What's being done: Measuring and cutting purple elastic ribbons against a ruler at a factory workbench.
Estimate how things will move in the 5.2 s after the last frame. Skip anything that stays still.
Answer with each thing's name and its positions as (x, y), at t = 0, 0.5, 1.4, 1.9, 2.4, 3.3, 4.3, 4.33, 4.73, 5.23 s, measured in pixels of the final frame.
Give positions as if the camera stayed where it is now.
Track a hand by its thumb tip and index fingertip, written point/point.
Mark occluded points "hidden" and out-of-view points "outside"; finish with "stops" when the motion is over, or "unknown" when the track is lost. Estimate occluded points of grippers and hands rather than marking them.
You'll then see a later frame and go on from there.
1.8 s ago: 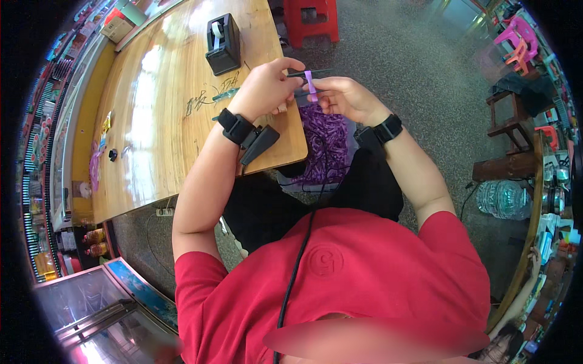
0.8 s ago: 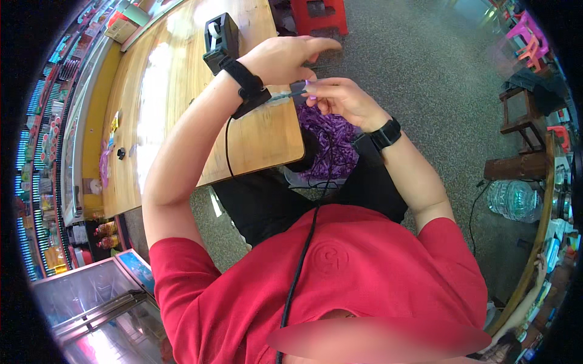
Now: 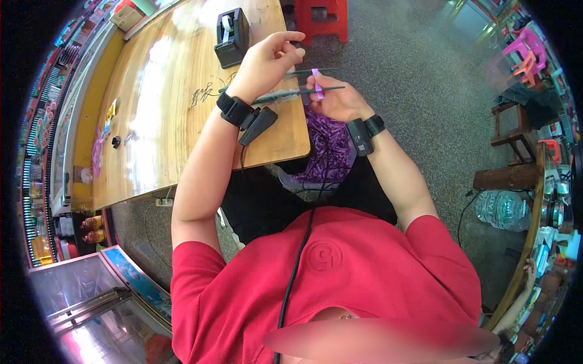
small wound purple ribbon bundle: (317, 84) (339, 83) (337, 76) (342, 76) (336, 65) (339, 90) hidden hidden hidden hidden
left hand: (298, 52)/(301, 38) (325, 73)/(320, 81) (325, 72)/(326, 76) (320, 83)/(324, 78) (316, 74)/(318, 90) (330, 78)/(336, 79) (314, 59)/(318, 62) (313, 62)/(317, 65) (349, 86)/(350, 93) (356, 112)/(357, 116)
right hand: (321, 74)/(310, 80) (323, 89)/(332, 79) (337, 83)/(333, 77) (338, 80)/(331, 82) (337, 80)/(339, 60) (350, 95)/(342, 89) (342, 116)/(341, 110) (340, 121)/(339, 116) (381, 175)/(381, 172) (381, 172)/(381, 182)

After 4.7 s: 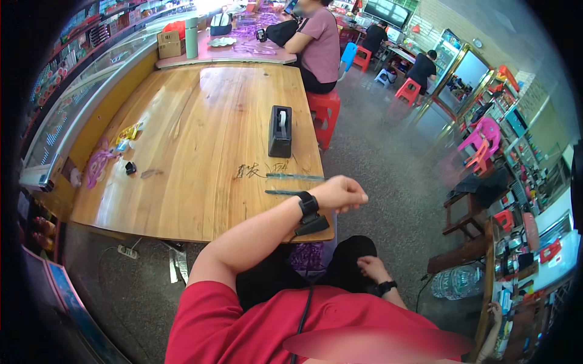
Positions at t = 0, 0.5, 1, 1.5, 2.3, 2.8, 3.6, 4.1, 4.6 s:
left hand: (366, 195)/(362, 199) (365, 213)/(362, 216) (357, 206)/(359, 211) (356, 205)/(358, 210) (359, 207)/(361, 208) stops
right hand: (359, 262)/(358, 261) (360, 260)/(359, 268) (352, 250)/(351, 259) (350, 247)/(351, 256) (346, 247)/(346, 256) (359, 250)/(358, 258) (356, 248)/(355, 258) (355, 256)/(354, 266) (358, 261)/(357, 270)

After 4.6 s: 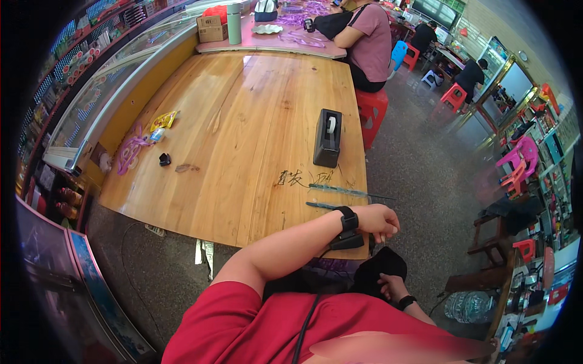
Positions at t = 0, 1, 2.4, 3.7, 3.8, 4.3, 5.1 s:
right hand: (383, 275)/(381, 283) (387, 273)/(384, 282) (386, 269)/(382, 280) (377, 306)/(379, 308) (378, 322)/(382, 318) (373, 321)/(393, 315) (377, 306)/(393, 302)

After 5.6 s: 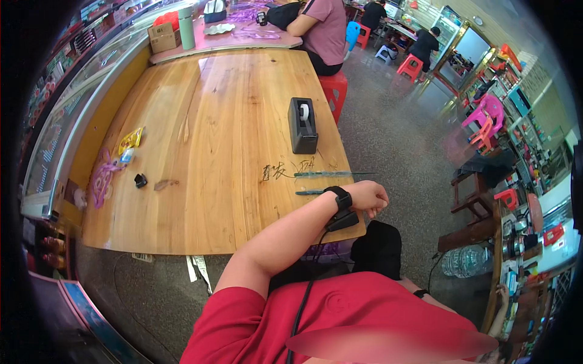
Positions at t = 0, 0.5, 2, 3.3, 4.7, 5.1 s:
right hand: (387, 279)/(397, 281) (383, 281)/(399, 272) (383, 267)/(403, 270) stops

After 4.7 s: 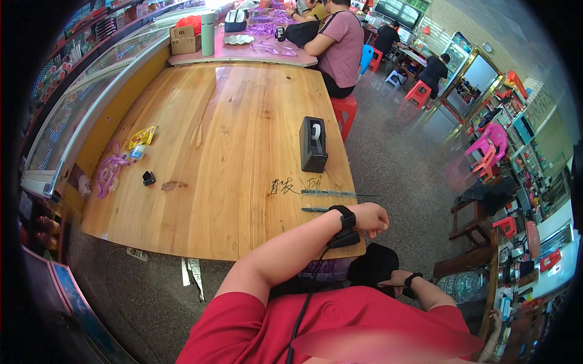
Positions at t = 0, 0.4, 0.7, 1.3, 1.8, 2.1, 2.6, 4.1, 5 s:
left hand: (385, 228)/(386, 227) (386, 227)/(386, 226) (385, 228)/(385, 227) (385, 228)/(386, 227) (385, 228)/(386, 227) (385, 227)/(384, 228) (385, 228)/(385, 227) (383, 231)/(383, 229) (536, 317)/(575, 208)
right hand: (379, 287)/(395, 291) (381, 285)/(397, 292) (380, 286)/(396, 291) (380, 285)/(396, 292) (381, 286)/(396, 292) (381, 286)/(395, 292) (381, 286)/(396, 292) (375, 275)/(392, 281) (394, 279)/(405, 289)

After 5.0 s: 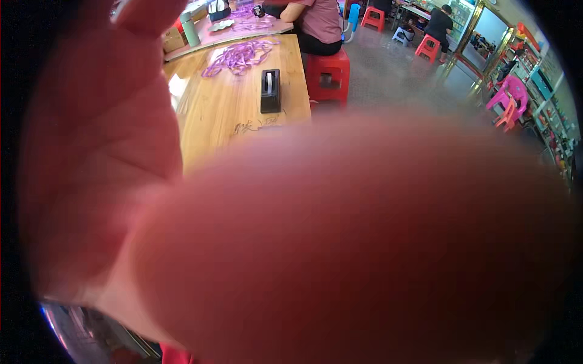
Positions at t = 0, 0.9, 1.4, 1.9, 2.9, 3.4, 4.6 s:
loose bunch of purple ribbons: (240, 57) (240, 57) (240, 57) (240, 57) (240, 57) (240, 57) (224, 63)
right hand: (374, 224)/(391, 237) (395, 205)/(364, 201) (518, 290)/(533, 291) unknown

